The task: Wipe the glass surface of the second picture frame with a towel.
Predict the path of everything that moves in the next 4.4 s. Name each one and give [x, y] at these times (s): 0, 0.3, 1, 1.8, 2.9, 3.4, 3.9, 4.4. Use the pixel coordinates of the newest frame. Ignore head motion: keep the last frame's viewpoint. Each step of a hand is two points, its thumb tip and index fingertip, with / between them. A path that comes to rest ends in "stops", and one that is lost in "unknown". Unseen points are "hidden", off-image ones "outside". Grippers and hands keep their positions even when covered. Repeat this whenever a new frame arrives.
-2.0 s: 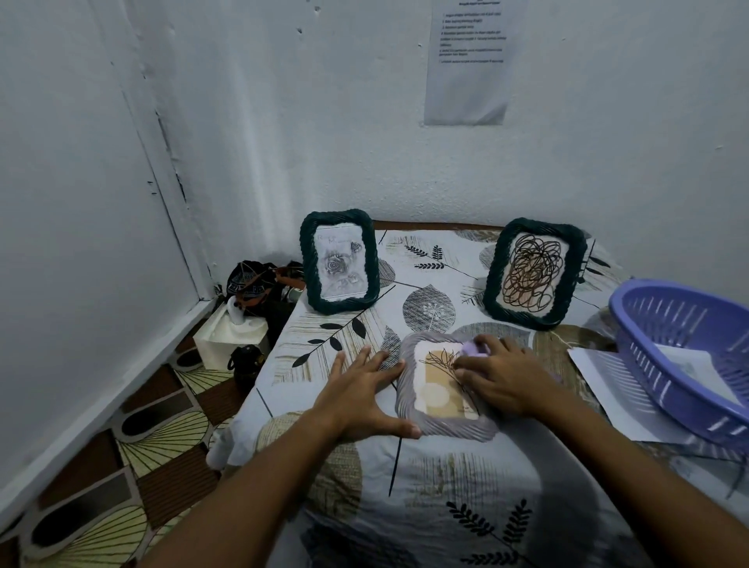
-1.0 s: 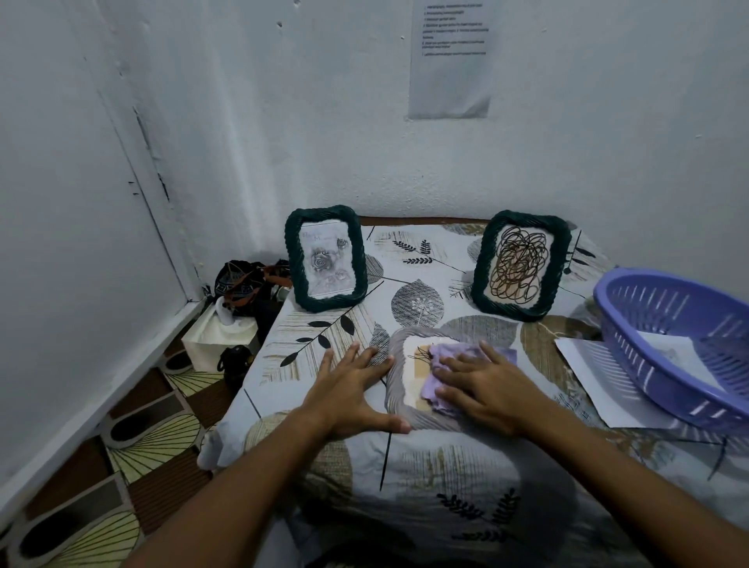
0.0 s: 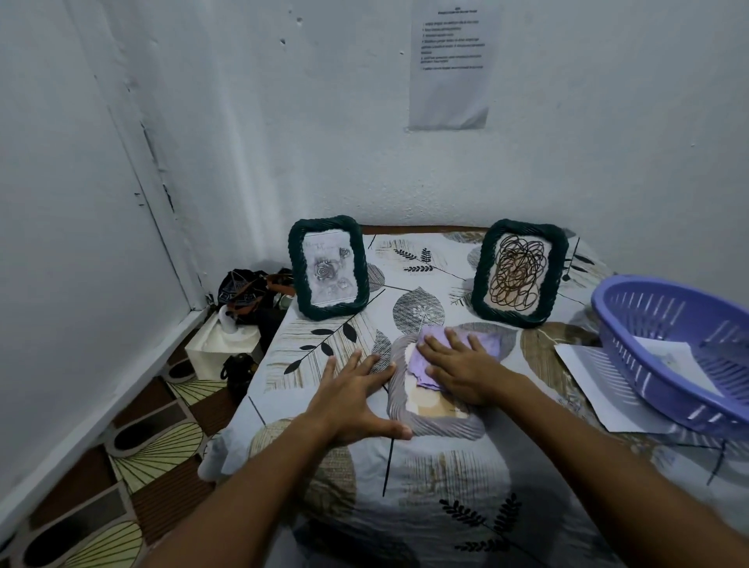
lilac towel: [447, 353] [441, 377] [446, 402] [435, 343] [314, 387] stops
grey rope-edged picture frame: [435, 386] [435, 386] [435, 386] [435, 386] [435, 386] [442, 385] [450, 333] [444, 329]
left hand: [410, 433]/[394, 360] [411, 435]/[395, 360] [412, 435]/[395, 360] [394, 345]/[396, 342] [327, 342]/[319, 329] [400, 359]/[402, 357] [389, 325]/[392, 323] [382, 306]/[409, 320]
right hand: [428, 365]/[419, 338] [434, 393]/[425, 359] [466, 423]/[469, 414] [452, 345]/[430, 323] [422, 341]/[424, 351] [489, 372]/[480, 374] [488, 339]/[485, 316] [483, 330]/[476, 309]

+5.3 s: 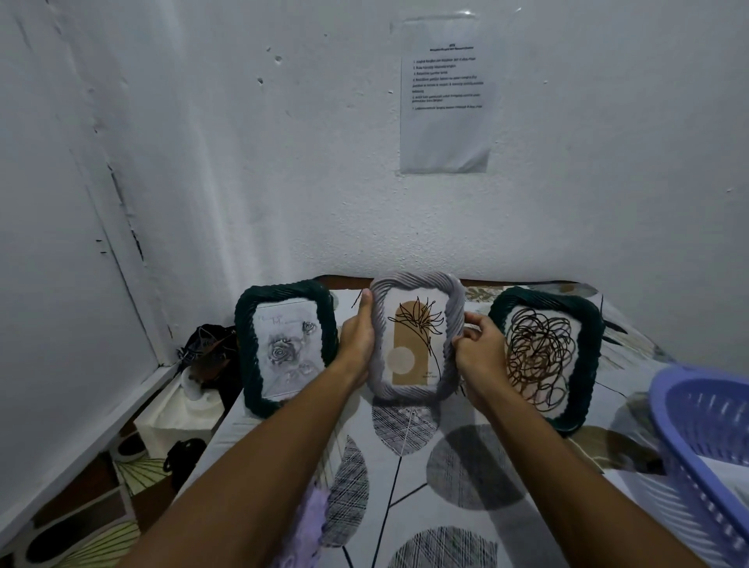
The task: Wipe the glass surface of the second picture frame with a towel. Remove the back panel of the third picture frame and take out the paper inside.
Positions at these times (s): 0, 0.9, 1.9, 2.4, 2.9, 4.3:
dark green rope-edged picture frame: [543, 360] [543, 360] [536, 361] [534, 369] [467, 448] [432, 548]
paper print with scribble drawing: [542, 360] [542, 360] [535, 361] [534, 369] [467, 446] hidden
left hand: [367, 286]/[391, 310] [372, 289]/[383, 319] [504, 321]/[489, 316] [492, 335]/[507, 359] [397, 439]/[415, 447] [350, 511]/[358, 520]
right hand: [459, 340]/[458, 315] [450, 343]/[452, 320] [568, 353]/[593, 329] [591, 400]/[584, 377] [540, 487]/[527, 457] outside/[502, 557]

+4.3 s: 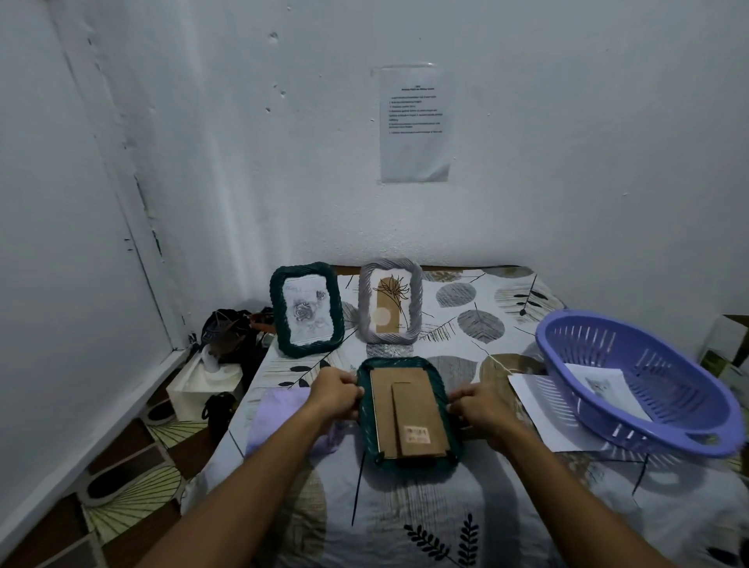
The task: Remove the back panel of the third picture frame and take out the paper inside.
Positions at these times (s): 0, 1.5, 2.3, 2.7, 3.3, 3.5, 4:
dark green rope-edged picture frame: [406, 412] [404, 430] [403, 429] stops
brown cardboard back panel: [407, 411] [404, 426] [403, 425] stops
left hand: [357, 392]/[362, 394] [372, 375]/[368, 379] [367, 378]/[368, 375] [370, 398]/[364, 390] [372, 454]/[359, 433] [368, 454]/[356, 433] [357, 453]/[357, 437]
right hand: [454, 410]/[443, 404] [426, 378]/[427, 383] [428, 378]/[427, 380] [434, 395]/[440, 383] [431, 463]/[447, 453] [431, 460]/[448, 455] [451, 456]/[453, 445]

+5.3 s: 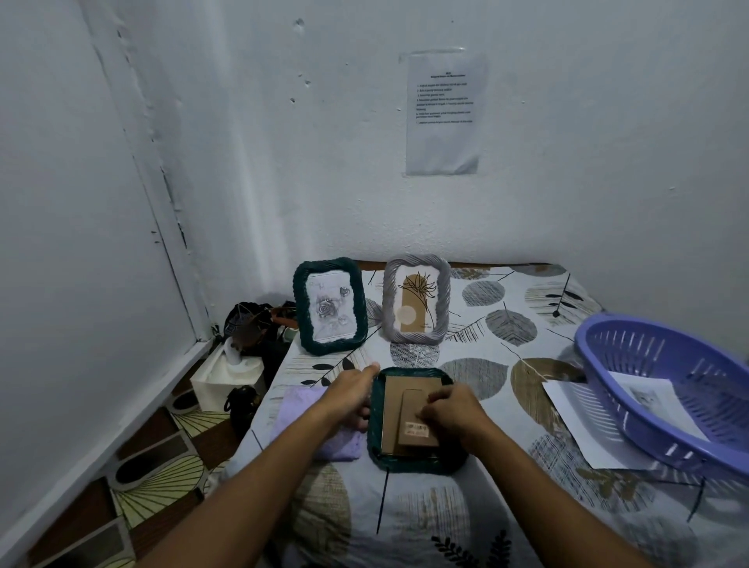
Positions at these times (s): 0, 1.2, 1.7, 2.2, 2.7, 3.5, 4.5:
brown cardboard back panel: [412, 416] [414, 403] [480, 402] [501, 417] [500, 421] [507, 415] [507, 415]
paper print with scribble drawing: hidden hidden [423, 412] [423, 412] [423, 412] [413, 411] [441, 390]
left hand: [375, 363]/[377, 386] [387, 406]/[395, 390] [454, 400]/[444, 373] [469, 466]/[467, 404] [464, 443]/[454, 376] [406, 441]/[393, 410] [404, 412]/[397, 402]
right hand: [419, 413]/[424, 402] [421, 396]/[440, 381] [494, 406]/[504, 375] [513, 422]/[523, 389] [512, 401]/[514, 395] [435, 408]/[439, 401] [462, 390]/[468, 388]

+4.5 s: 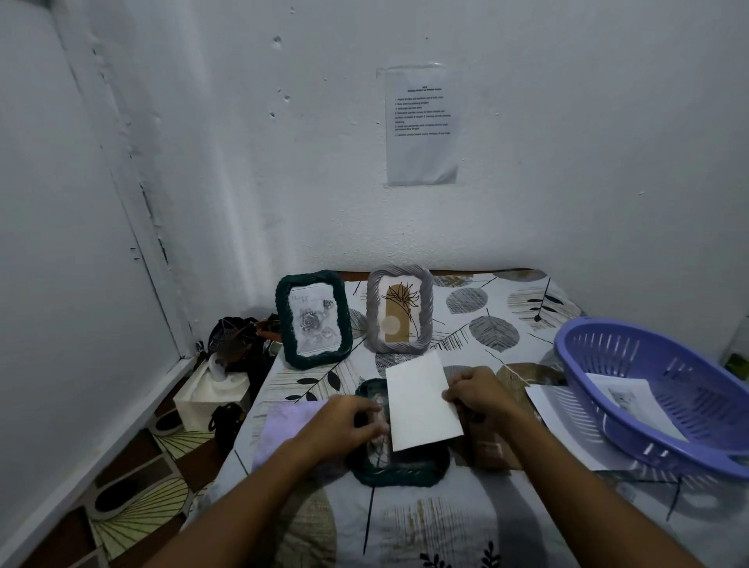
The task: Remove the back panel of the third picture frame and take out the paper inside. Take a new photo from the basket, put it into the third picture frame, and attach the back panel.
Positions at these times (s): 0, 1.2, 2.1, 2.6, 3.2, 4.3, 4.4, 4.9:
paper print with scribble drawing: [423, 402] [611, 421] hidden hidden hidden hidden hidden hidden
grey-and-white photo: [631, 404] hidden [641, 406] [648, 388] [640, 327] [395, 415] [391, 420] [391, 424]
left hand: [388, 424]/[382, 414] [566, 427]/[554, 411] [592, 379]/[573, 389] [592, 375]/[567, 369] [596, 345]/[605, 343] [376, 418]/[372, 384] [382, 438]/[378, 395] [377, 452]/[378, 409]
right hand: [447, 399]/[451, 396] [595, 389]/[593, 362] [663, 436]/[676, 414] [674, 395]/[685, 396] [605, 358]/[609, 359] [420, 416]/[416, 402] [417, 419]/[413, 404] [430, 422]/[416, 394]

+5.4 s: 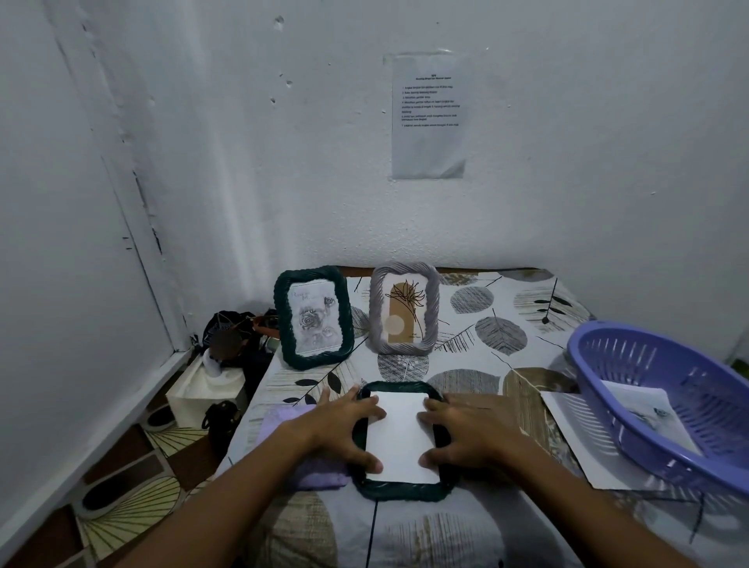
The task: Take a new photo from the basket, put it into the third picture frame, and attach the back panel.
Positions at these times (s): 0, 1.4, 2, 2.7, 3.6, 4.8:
brown cardboard back panel: [489, 427] [496, 435] [474, 412] [403, 425] [401, 425] [402, 434]
grey-and-white photo: [401, 437] [408, 454] [408, 454] [408, 454] [408, 454] hidden
left hand: [382, 464]/[384, 409] [505, 464]/[479, 389] [437, 434]/[420, 400] [377, 473]/[384, 428] [379, 470]/[378, 422] [382, 460]/[377, 452]
right hand: [419, 459]/[418, 415] [518, 432]/[514, 418] [483, 425]/[477, 407] [410, 434]/[407, 418] [409, 436]/[405, 422] [431, 443]/[420, 415]

